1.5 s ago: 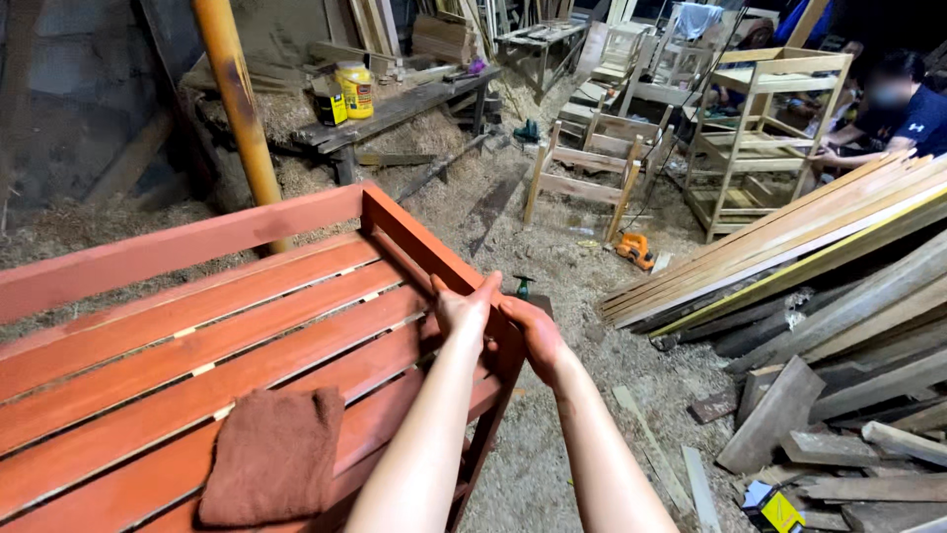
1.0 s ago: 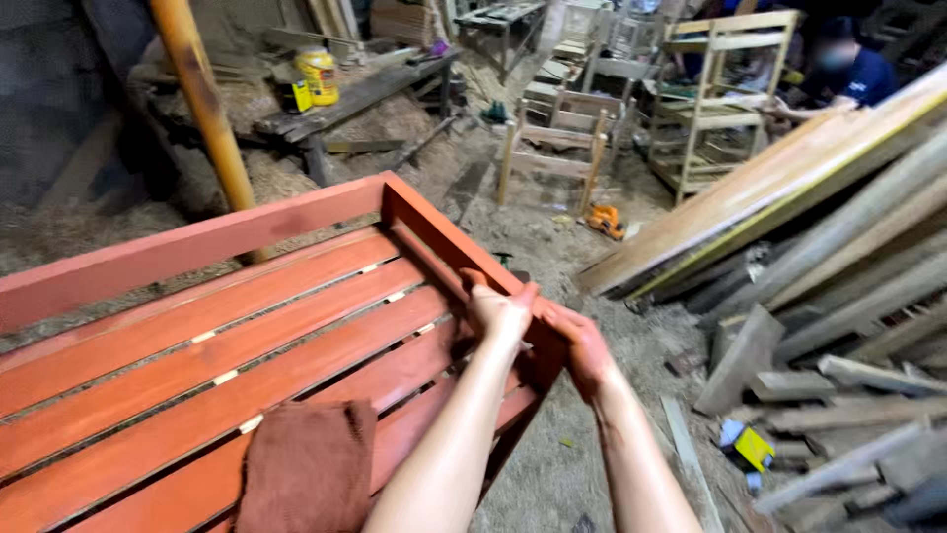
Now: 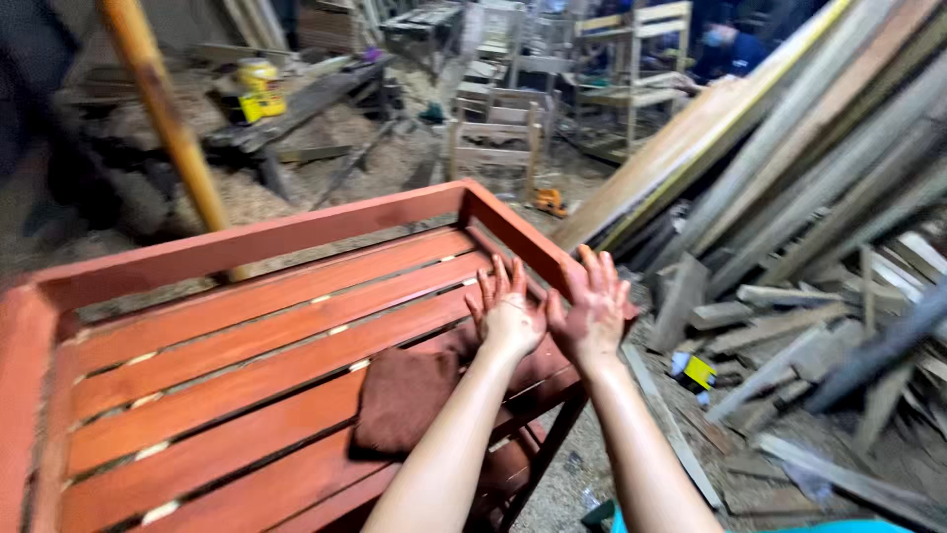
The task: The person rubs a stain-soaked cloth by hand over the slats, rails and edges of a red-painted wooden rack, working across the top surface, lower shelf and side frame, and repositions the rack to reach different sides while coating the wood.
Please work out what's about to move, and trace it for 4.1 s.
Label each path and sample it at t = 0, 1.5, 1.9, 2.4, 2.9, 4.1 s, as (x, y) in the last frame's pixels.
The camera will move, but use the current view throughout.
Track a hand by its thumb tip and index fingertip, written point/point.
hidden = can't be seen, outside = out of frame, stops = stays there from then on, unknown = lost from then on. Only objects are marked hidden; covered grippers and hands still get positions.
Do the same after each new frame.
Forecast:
red slatted wooden rack: (303, 355) (397, 349) (402, 344) (443, 295) (457, 292) (367, 268)
left hand: (552, 301)/(514, 257) (196, 314)/(137, 305) (209, 319)/(177, 310) (279, 216)/(254, 211) (316, 192)/(308, 197) (272, 188)/(269, 166)
right hand: (552, 297)/(566, 260) (154, 365)/(170, 367) (146, 344)/(134, 361) (264, 229)/(265, 254) (273, 187)/(271, 213) (295, 201)/(317, 199)

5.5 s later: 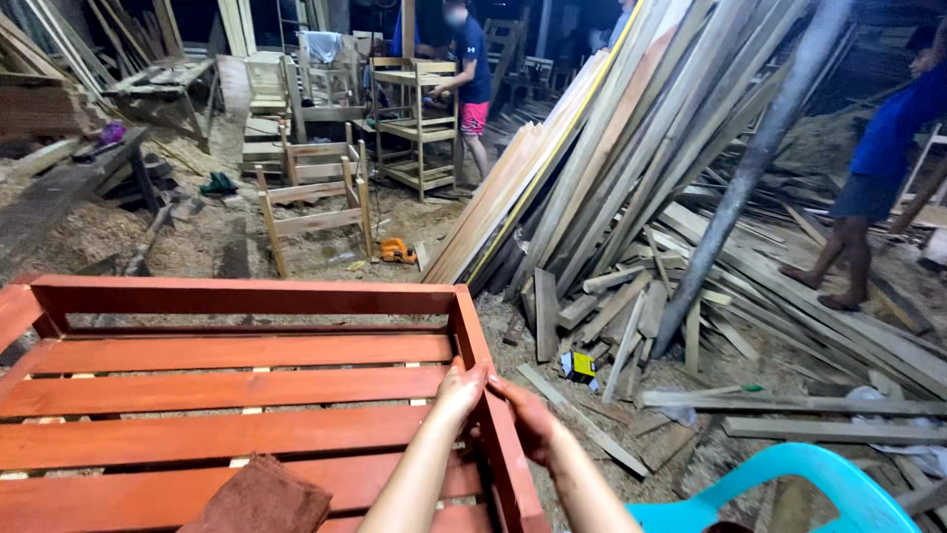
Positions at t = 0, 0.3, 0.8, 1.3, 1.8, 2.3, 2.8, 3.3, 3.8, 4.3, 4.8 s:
red slatted wooden rack: (244, 422) (249, 409) (269, 384) (332, 332) (382, 308) (392, 362) stops
brown stain-soaked cloth: (263, 503) (263, 503) (263, 503) (263, 503) (263, 503) (263, 503) (470, 398) (458, 378) stops
left hand: (484, 362)/(474, 362) (490, 368)/(483, 369) (470, 374)/(469, 376) (506, 321)/(502, 321) (522, 281)/(505, 288) (521, 306)/(495, 295) (450, 364)/(420, 347) (376, 437)/(344, 409) (375, 426)/(335, 395) (375, 427)/(347, 404) (371, 432)/(343, 409)
right hand: (492, 376)/(470, 401) (494, 383)/(471, 405) (461, 392)/(450, 390) (491, 345)/(482, 340) (535, 309)/(521, 294) (536, 316)/(531, 276) (459, 377)/(465, 330) (411, 434)/(429, 361) (421, 415)/(433, 367) (415, 422)/(428, 365) (421, 406)/(428, 362)

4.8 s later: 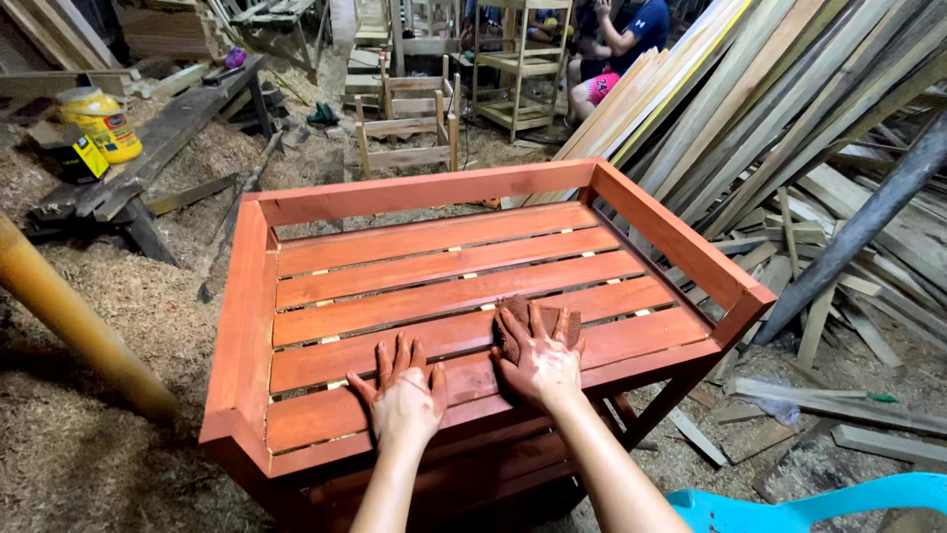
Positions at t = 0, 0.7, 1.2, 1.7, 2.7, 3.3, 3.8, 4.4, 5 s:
brown stain-soaked cloth: (536, 330) (442, 353) (639, 302) (637, 310) (642, 303) (605, 334) (554, 354) (631, 318) (540, 341)
left hand: (439, 370)/(414, 342) (414, 373)/(391, 349) (506, 360)/(478, 335) (505, 373)/(485, 343) (497, 364)/(470, 326) (501, 362)/(482, 330) (494, 365)/(480, 330) (499, 353)/(480, 323) (396, 381)/(390, 344)
right hand: (492, 353)/(505, 308) (439, 411)/(418, 359) (625, 319)/(623, 279) (624, 329)/(637, 282) (639, 323)/(643, 292) (617, 369)/(598, 322) (565, 405)/(561, 342) (628, 351)/(635, 304) (510, 391)/(520, 326)

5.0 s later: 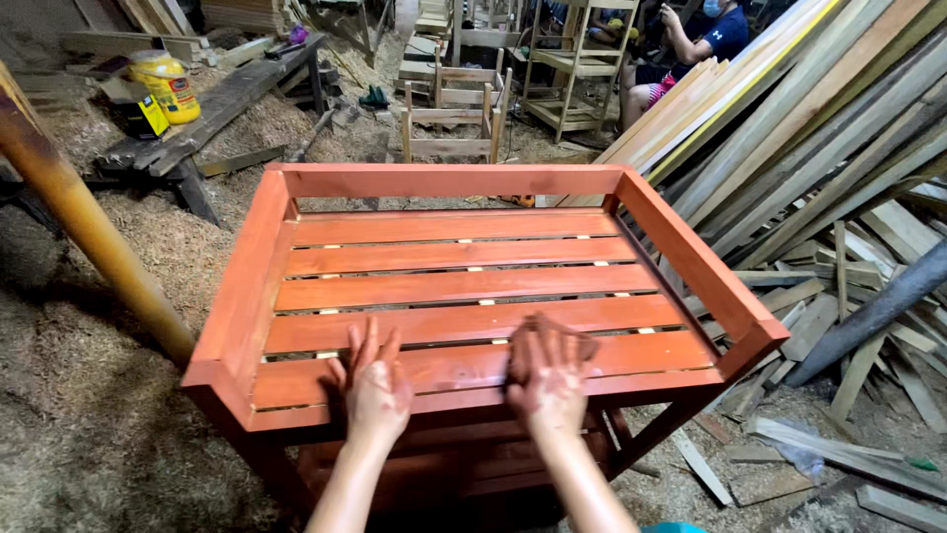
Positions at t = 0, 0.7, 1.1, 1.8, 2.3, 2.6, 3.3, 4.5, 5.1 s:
brown stain-soaked cloth: (550, 348) (330, 352) (356, 349) (504, 327) (435, 308) (419, 308) (445, 315) (448, 379) (420, 349)
left hand: (398, 367)/(397, 329) (307, 359)/(311, 321) (359, 364)/(364, 328) (441, 372)/(437, 339) (408, 329)/(431, 320) (378, 313)/(410, 295) (407, 289)/(393, 290) (423, 351)/(422, 349) (390, 315)/(391, 314)
right hand: (512, 394)/(531, 330) (283, 411)/(283, 362) (333, 391)/(328, 349) (495, 376)/(495, 320) (476, 291)/(447, 276) (462, 284)/(427, 271) (464, 303)/(449, 278) (454, 368)/(447, 339) (455, 308)/(447, 299)

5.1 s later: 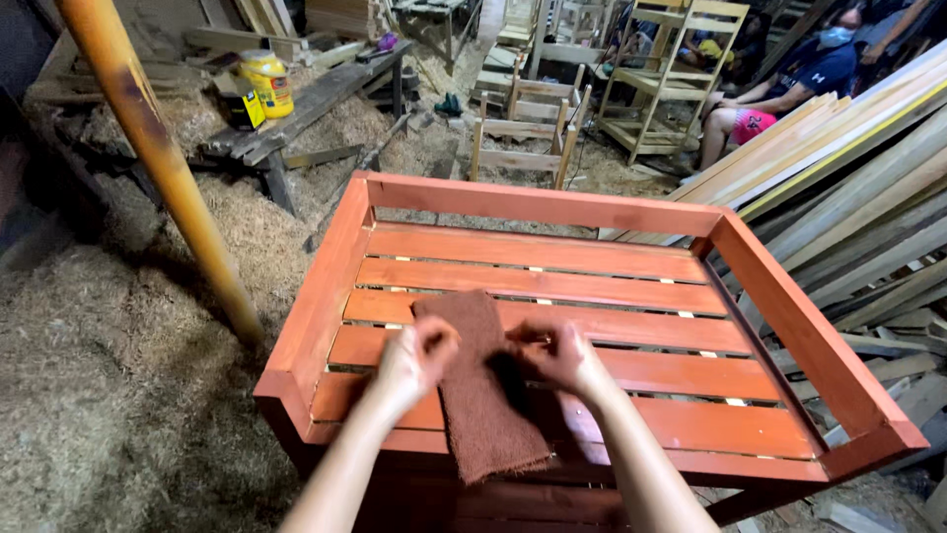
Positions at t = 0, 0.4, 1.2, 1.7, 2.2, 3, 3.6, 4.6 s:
brown stain-soaked cloth: (478, 385) (471, 365) (461, 342) (461, 334) (454, 317) (447, 326) (470, 293) (362, 306)
left hand: (452, 345)/(453, 343) (484, 495)/(475, 428) (441, 348)/(428, 359) (466, 389)/(457, 361) (425, 282)/(407, 285) (444, 306)/(420, 304) (455, 266)/(453, 244) (379, 386)/(342, 338)
right hand: (520, 347)/(512, 335) (504, 426)/(498, 401) (491, 341)/(493, 333) (510, 383)/(494, 353) (468, 280)/(469, 269) (446, 295)/(458, 290) (452, 298)/(453, 278) (341, 332)/(381, 291)

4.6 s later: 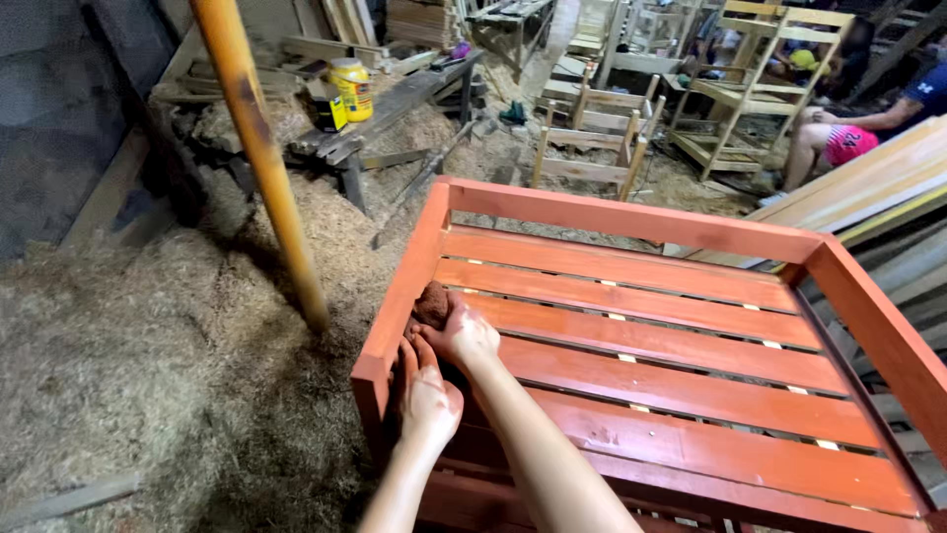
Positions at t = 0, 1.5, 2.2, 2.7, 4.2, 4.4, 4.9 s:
brown stain-soaked cloth: (434, 306) (829, 409) (670, 395) (525, 356) (483, 308) (541, 319) (672, 350)
left hand: (446, 386)/(415, 336) (709, 439)/(691, 395) (587, 374)/(568, 347) (500, 337)/(483, 313) (476, 342)/(454, 319) (516, 362)/(493, 336) (636, 391)/(604, 357)
right hand: (413, 329)/(452, 294) (852, 426)/(863, 419) (656, 391)/(678, 369) (515, 345)/(526, 342) (469, 313)/(492, 290) (526, 321)/(551, 298) (655, 350)/(682, 330)

